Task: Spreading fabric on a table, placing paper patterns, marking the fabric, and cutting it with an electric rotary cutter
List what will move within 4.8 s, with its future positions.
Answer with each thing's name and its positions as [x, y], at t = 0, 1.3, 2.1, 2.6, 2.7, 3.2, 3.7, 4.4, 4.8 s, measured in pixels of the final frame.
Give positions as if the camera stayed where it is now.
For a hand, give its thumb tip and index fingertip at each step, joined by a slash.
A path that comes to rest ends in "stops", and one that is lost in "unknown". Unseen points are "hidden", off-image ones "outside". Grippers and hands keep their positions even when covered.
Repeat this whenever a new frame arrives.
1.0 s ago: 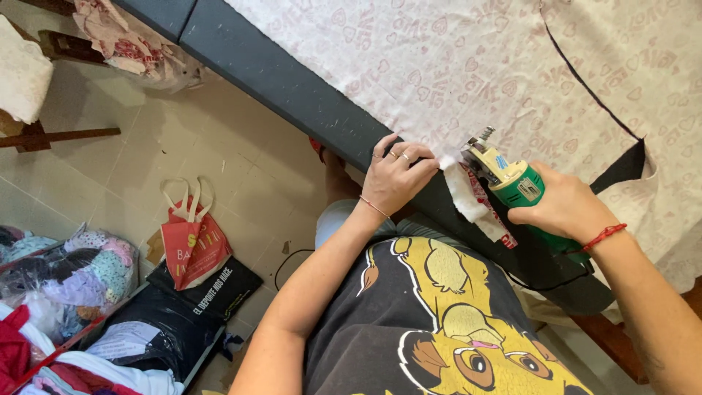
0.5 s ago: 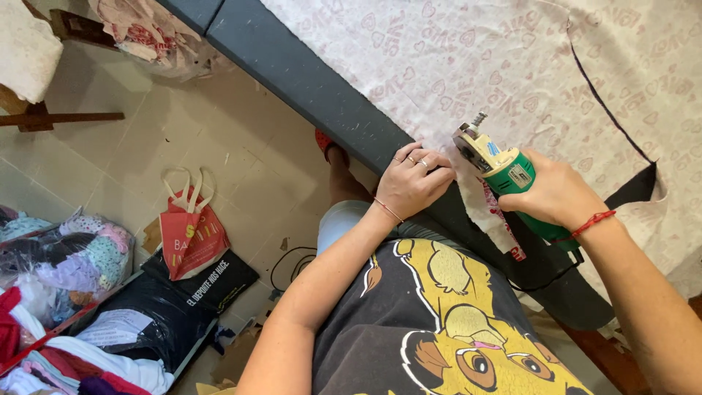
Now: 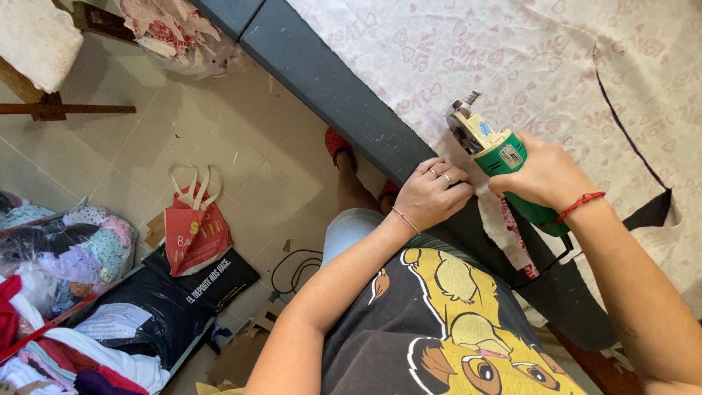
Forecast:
green electric rotary cutter: [501, 159] [425, 62] outside outside outside outside outside outside outside
left hand: [473, 187]/[467, 190] [397, 94]/[335, 24] [335, 81]/[327, 32] outside outside outside outside outside outside
right hand: [499, 184]/[508, 164] [415, 89]/[432, 69] [345, 13]/outside [325, 15]/outside outside outside outside outside outside

